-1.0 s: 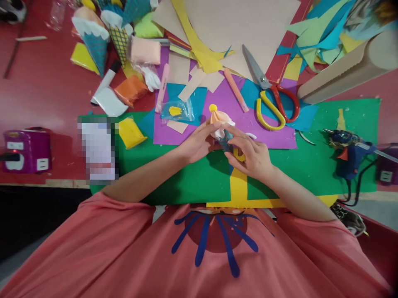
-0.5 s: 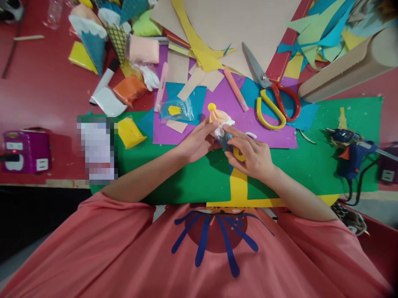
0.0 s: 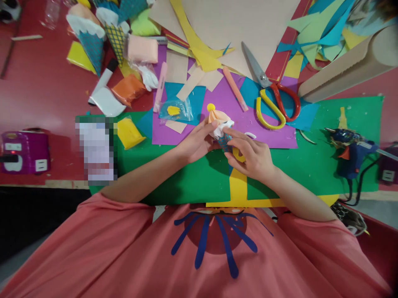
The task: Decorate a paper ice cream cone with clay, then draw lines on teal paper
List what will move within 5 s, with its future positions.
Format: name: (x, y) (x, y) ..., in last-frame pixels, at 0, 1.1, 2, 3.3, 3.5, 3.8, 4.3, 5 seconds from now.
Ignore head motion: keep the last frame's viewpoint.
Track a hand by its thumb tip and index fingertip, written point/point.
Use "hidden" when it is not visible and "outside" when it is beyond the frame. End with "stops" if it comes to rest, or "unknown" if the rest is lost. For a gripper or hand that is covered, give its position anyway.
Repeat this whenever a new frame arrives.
left hand: (222, 118)/(226, 120) (216, 111)/(225, 118) (225, 125)/(226, 123) (224, 121)/(227, 121) (224, 120)/(228, 122) (224, 124)/(226, 121) stops

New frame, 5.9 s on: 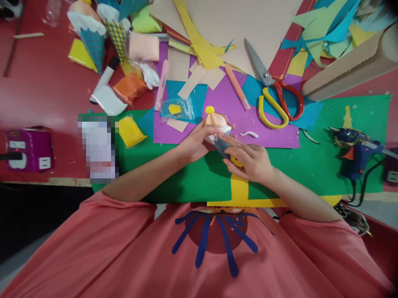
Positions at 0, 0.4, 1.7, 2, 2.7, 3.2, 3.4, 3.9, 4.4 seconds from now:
right hand: (225, 158)/(224, 156) (224, 158)/(222, 156) (230, 156)/(231, 154) (229, 156)/(229, 153) (230, 155)/(226, 148) (229, 154)/(225, 148) (228, 154)/(227, 152) (228, 155)/(224, 150) (228, 155)/(222, 149)

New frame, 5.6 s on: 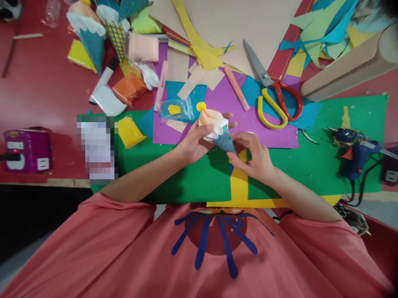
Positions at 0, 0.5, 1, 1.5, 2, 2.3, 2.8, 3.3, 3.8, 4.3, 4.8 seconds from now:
teal paper ice cream cone with peach swirl, white clay trim and yellow ball: (218, 130) (220, 130) (220, 130) (220, 130) (220, 130) (219, 128) (222, 128) (223, 130) (226, 141) (227, 141) (228, 148)
left hand: (217, 123)/(224, 115) (223, 123)/(228, 117) (224, 122)/(225, 119) (224, 121)/(224, 120) (224, 121)/(225, 119) (218, 116)/(223, 116) (223, 124)/(226, 119) (226, 126)/(226, 121) (236, 144)/(231, 129) (234, 141)/(231, 131) (231, 135)/(235, 139)
right hand: (227, 152)/(228, 138) (231, 154)/(233, 147) (226, 157)/(228, 149) (226, 155)/(227, 148) (225, 157)/(225, 147) (230, 156)/(231, 151) (231, 156)/(230, 147) (229, 156)/(229, 148) (234, 145)/(237, 147) (240, 145)/(239, 147) (232, 143)/(233, 140)

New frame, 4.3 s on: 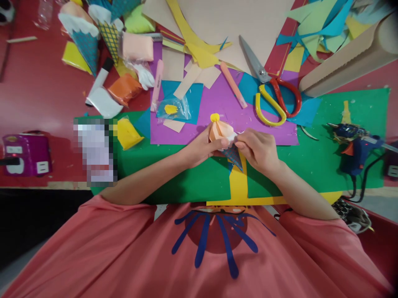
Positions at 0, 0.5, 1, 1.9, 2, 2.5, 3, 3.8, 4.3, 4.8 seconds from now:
teal paper ice cream cone with peach swirl, white clay trim and yellow ball: (225, 140) (225, 147) (227, 146) (226, 148) (226, 148) (227, 147) (228, 147) (227, 144) (224, 140) (224, 140)
left hand: (231, 139)/(229, 130) (228, 134)/(233, 137) (228, 132)/(232, 133) (227, 128)/(233, 136) (227, 130)/(233, 137) (226, 130)/(235, 133) (228, 134)/(236, 132) (230, 137)/(234, 128) (234, 152)/(231, 125) (236, 154)/(233, 124)
right hand: (237, 143)/(237, 146) (230, 141)/(230, 138) (229, 142)/(237, 141) (234, 140)/(232, 142) (236, 140)/(233, 140) (238, 140)/(233, 140) (236, 138)/(234, 141) (235, 141)/(231, 137) stops

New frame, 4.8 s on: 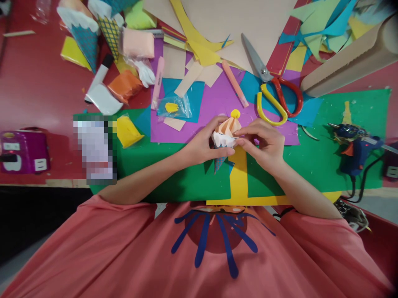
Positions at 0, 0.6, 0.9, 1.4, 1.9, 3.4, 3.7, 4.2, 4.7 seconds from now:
right hand: (235, 140)/(232, 136) (232, 143)/(234, 146) (236, 138)/(233, 144) (232, 142)/(235, 145) (237, 140)/(234, 142) (236, 142)/(240, 138) (232, 142)/(236, 136) (235, 138)/(239, 138) (234, 139)/(237, 141)

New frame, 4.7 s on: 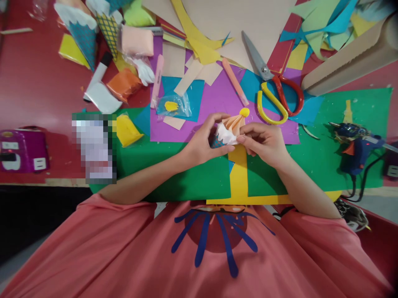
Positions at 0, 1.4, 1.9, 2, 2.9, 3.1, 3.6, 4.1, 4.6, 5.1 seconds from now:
teal paper ice cream cone with peach swirl, white clay trim and yellow ball: (228, 133) (229, 131) (231, 129) (233, 128) (229, 134) (229, 134) (231, 127) (230, 127) (230, 123) (235, 127)
left hand: (235, 150)/(230, 117) (235, 147)/(230, 119) (229, 134)/(235, 117) (231, 138)/(234, 119) (233, 150)/(232, 119) (233, 150)/(232, 119) (233, 147)/(230, 110) (232, 145)/(232, 114) (226, 135)/(226, 112) (234, 147)/(227, 113)
right hand: (234, 138)/(237, 140) (234, 136)/(235, 140) (239, 134)/(239, 139) (242, 132)/(241, 135) (234, 138)/(238, 140) (237, 137)/(237, 140) (236, 139)/(238, 140) (236, 139)/(240, 140) (240, 125)/(244, 121) (255, 121)/(252, 95)

